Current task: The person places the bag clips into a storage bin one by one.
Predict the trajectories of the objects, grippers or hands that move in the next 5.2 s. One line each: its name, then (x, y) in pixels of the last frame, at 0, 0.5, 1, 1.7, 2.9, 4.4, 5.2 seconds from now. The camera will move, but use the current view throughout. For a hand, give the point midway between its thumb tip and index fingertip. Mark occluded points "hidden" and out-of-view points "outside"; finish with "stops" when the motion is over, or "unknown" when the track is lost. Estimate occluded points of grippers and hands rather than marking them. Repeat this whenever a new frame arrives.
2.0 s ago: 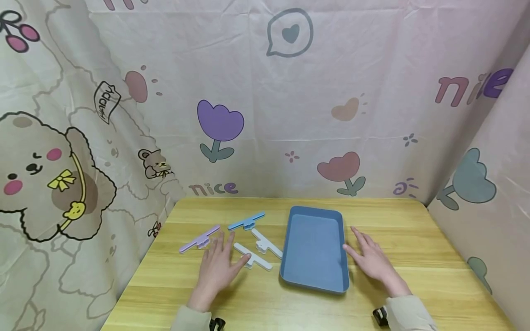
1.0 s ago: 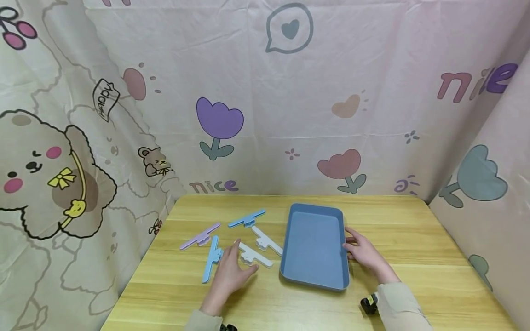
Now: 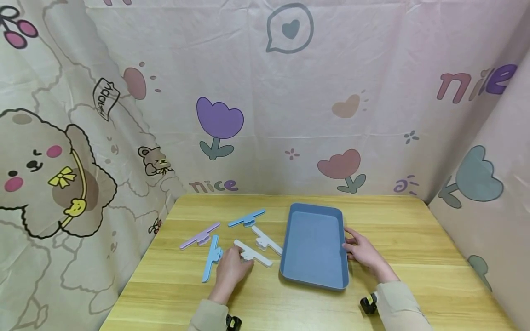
white bag clip: (253, 254) (252, 254) (249, 251) (266, 243) (317, 238) (331, 246) (336, 254)
left hand: (243, 259) (243, 261) (239, 254) (256, 248) (308, 239) (323, 246) (307, 239)

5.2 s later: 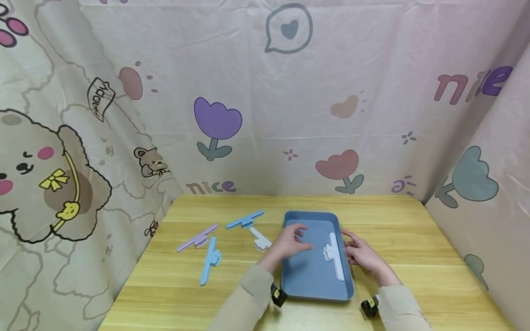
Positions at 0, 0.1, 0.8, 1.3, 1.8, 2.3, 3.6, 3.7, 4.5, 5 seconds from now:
white bag clip: (263, 241) (263, 241) (263, 241) (265, 242) (265, 242) (265, 242) (272, 238) (276, 237) (304, 242) (312, 248)
left hand: (306, 240) (303, 240) (255, 242) (255, 245) (256, 248) (256, 248) (260, 240) (265, 241) (295, 242) (304, 248)

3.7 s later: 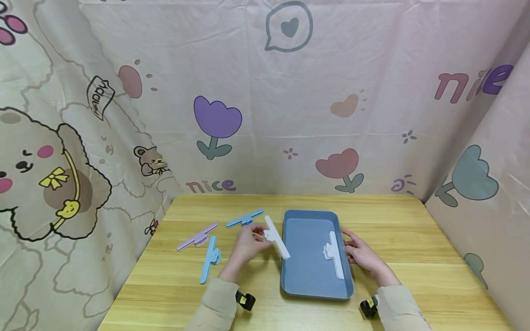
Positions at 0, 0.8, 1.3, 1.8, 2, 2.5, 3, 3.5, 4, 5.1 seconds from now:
white bag clip: (276, 236) (304, 241) (312, 247) (318, 251) (320, 251) (325, 254) stops
left hand: (264, 239) (295, 241) (304, 247) (309, 251) (311, 252) (310, 249) (290, 241) (264, 244) (236, 250) (217, 255)

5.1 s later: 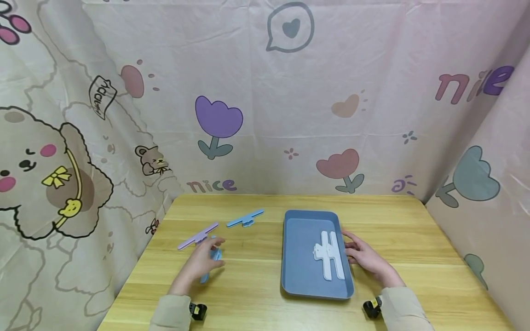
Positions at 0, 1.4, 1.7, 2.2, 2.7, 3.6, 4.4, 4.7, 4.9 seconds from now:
light blue bag clip: (211, 257) (229, 255) (238, 253) (258, 246) (284, 248) (305, 254) (302, 259) stops
left hand: (218, 254) (222, 251) (232, 247) (254, 244) (281, 243) (305, 250) (299, 244) (283, 238) (271, 235)

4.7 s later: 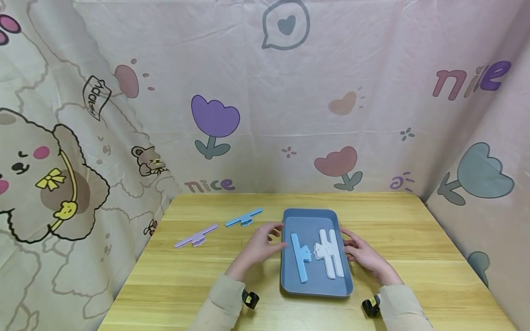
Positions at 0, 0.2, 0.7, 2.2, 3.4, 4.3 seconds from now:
left hand: (281, 237) (269, 234) (240, 235) (188, 242) (181, 236) (188, 234)

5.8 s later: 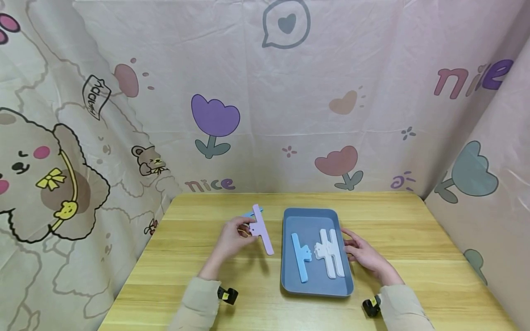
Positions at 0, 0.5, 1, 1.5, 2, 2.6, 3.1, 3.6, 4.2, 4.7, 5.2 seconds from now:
purple bag clip: (262, 230) (285, 240) (297, 250) (298, 260) stops
left hand: (250, 233) (276, 243) (290, 252) (285, 248) (261, 241) (240, 227) stops

